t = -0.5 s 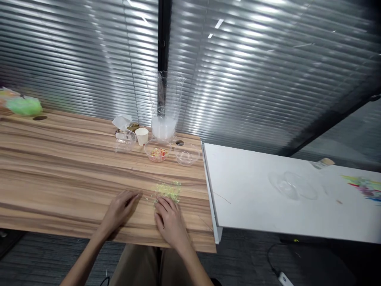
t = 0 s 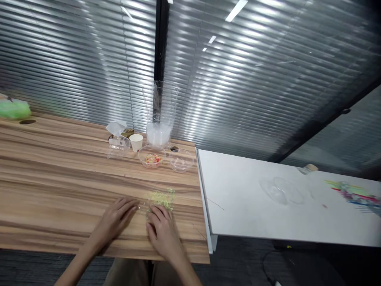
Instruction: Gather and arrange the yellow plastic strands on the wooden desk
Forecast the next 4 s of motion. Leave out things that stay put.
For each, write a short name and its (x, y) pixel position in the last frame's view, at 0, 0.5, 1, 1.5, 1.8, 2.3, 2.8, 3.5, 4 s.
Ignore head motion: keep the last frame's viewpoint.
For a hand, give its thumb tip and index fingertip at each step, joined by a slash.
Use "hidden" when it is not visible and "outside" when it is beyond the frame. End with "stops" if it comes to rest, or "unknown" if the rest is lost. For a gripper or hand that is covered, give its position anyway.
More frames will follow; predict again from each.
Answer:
left hand: (134, 210)/(138, 204) (126, 214)/(138, 209) (131, 208)/(134, 211) (132, 210)/(134, 211) (131, 210)/(133, 210) (130, 226)/(138, 207) (129, 231)/(135, 210) (118, 223)/(123, 211) (117, 225)/(124, 217)
right hand: (149, 224)/(144, 216) (149, 225)/(144, 216) (149, 227)/(143, 219) (151, 226)/(144, 219) (151, 224)/(143, 219) (151, 222)/(145, 217) (154, 225)/(146, 222) (152, 238)/(146, 223) (156, 239)/(149, 226)

